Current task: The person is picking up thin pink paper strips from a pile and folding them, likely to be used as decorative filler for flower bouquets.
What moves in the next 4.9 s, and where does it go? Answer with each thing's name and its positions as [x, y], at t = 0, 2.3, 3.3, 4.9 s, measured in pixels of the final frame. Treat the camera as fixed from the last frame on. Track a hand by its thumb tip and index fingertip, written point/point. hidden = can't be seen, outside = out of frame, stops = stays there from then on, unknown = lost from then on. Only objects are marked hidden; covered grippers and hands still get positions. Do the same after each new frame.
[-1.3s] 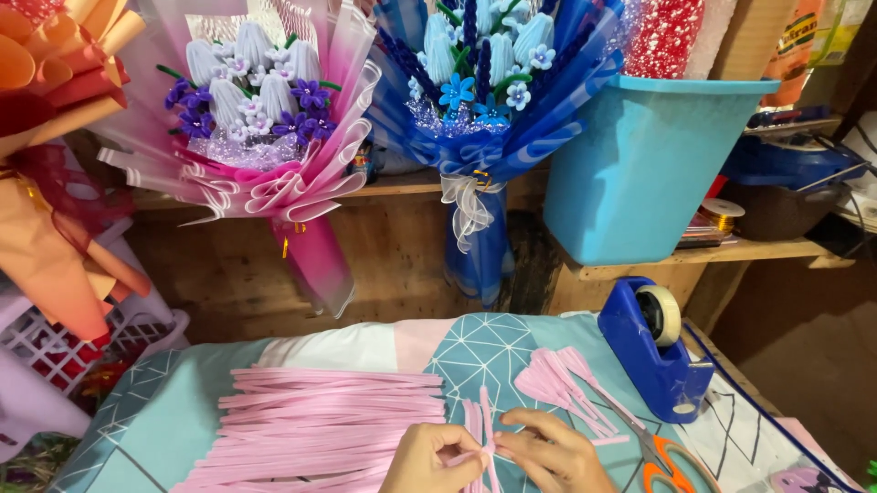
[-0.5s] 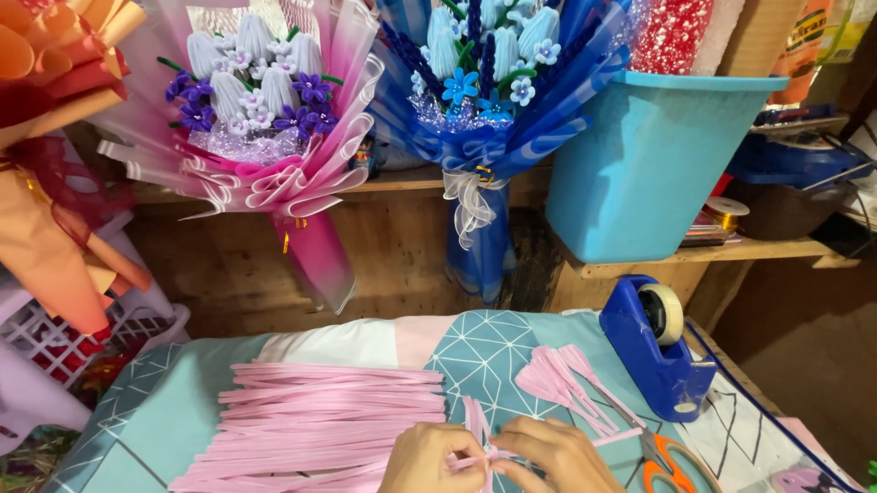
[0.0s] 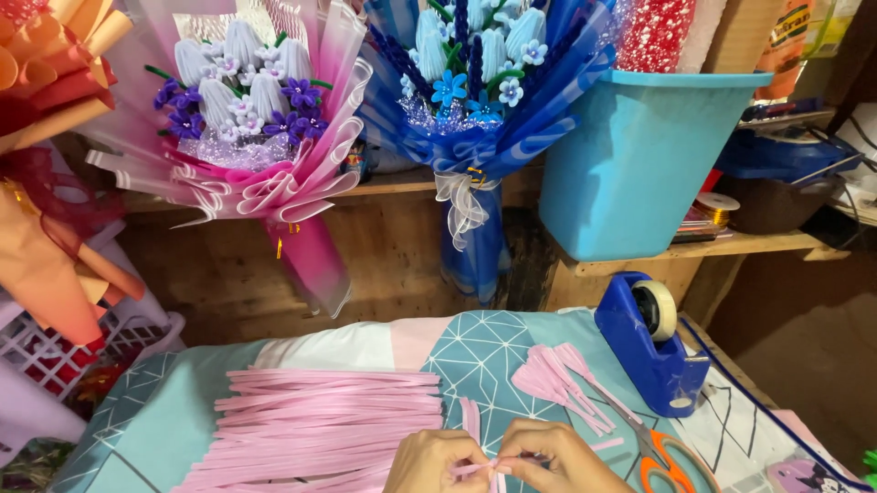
right hand: [499, 465]/[495, 472] [553, 421]/[527, 433] [521, 440]/[516, 441] [521, 421]/[512, 410]

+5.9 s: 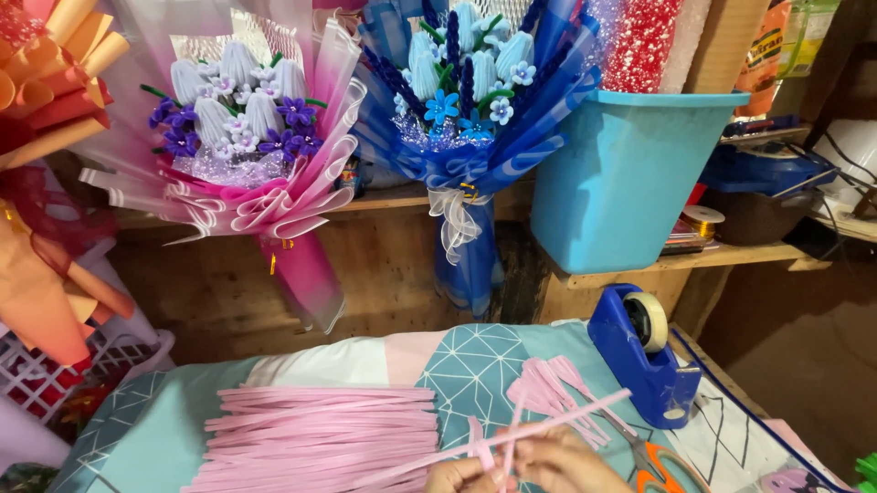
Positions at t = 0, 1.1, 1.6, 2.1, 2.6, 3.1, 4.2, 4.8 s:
long pink pipe cleaner with folded strips attached: [482, 451] [507, 461] [507, 465] [504, 459] [492, 453] [502, 465] [496, 468] [490, 453]
short pink pipe cleaner strip: [511, 441] [519, 437] [515, 440] [507, 429] [497, 428] [513, 467] [516, 446] [496, 430]
right hand: [517, 452]/[508, 450] [515, 443]/[521, 449] [510, 446]/[518, 453] [510, 444]/[511, 437] [507, 454]/[502, 439] [513, 456]/[515, 469] [506, 459]/[509, 466] [503, 455]/[500, 432]

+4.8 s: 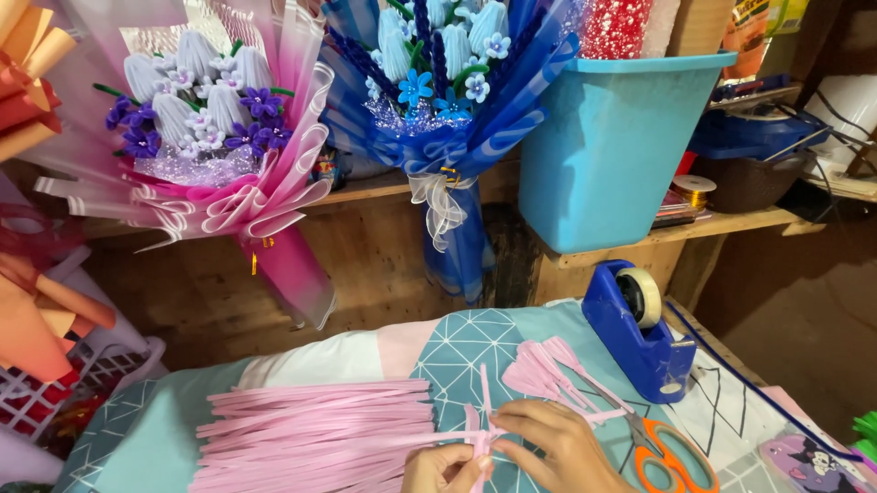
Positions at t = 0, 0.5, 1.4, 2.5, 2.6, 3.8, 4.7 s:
long pink pipe cleaner with folded strips attached: [482, 441] [489, 452] [415, 401] [406, 394] [407, 395] hidden hidden
short pink pipe cleaner strip: hidden hidden [471, 442] [456, 465] [456, 467] [506, 419] [520, 436]
left hand: [490, 458]/[492, 468] [494, 465]/[490, 482] [428, 423]/[435, 412] [423, 405]/[428, 394] [424, 406]/[429, 396] unknown
right hand: [495, 443]/[491, 420] [494, 452]/[499, 459] [518, 401]/[509, 395] [452, 442]/[456, 445] [446, 451]/[450, 447] [502, 394]/[493, 385] [522, 383]/[510, 398]

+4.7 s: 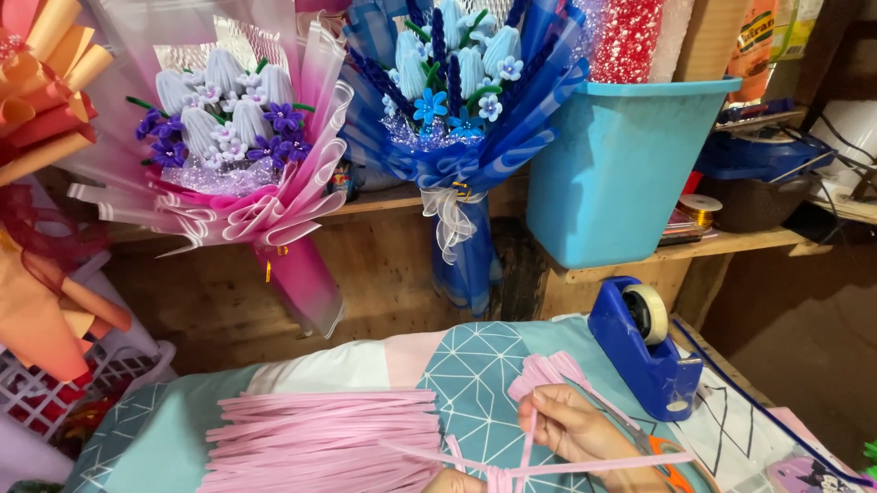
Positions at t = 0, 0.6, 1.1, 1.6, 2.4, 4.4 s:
long pink pipe cleaner with folded strips attached: hidden hidden [457, 437] [471, 444] [464, 442] [483, 454]
short pink pipe cleaner strip: [528, 449] [521, 441] [536, 418] [516, 436] [482, 440] [487, 407]
right hand: [530, 396]/[518, 410] [520, 427]/[516, 440] [545, 385]/[537, 383] [522, 425]/[512, 432] [491, 446]/[487, 451] [493, 427]/[491, 406]

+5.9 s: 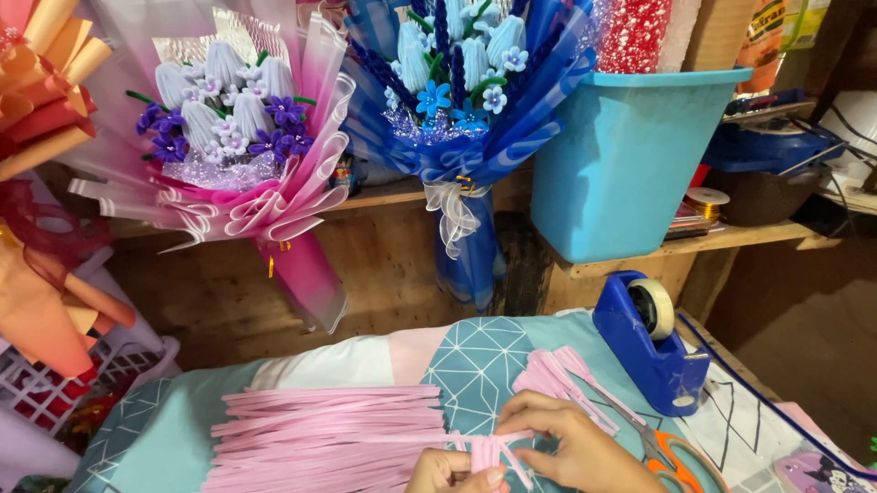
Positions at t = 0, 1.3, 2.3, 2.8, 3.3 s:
long pink pipe cleaner with folded strips attached: [484, 452] [476, 444] [490, 458] [497, 463] [500, 464]
short pink pipe cleaner strip: [513, 460] [483, 399] hidden hidden hidden
left hand: [504, 472]/[511, 480] [499, 460]/[505, 467] [511, 481]/[513, 460] unknown
right hand: [513, 454]/[493, 442] [498, 439]/[487, 418] [498, 448]/[501, 450] [504, 436]/[496, 442] [491, 449]/[494, 457]

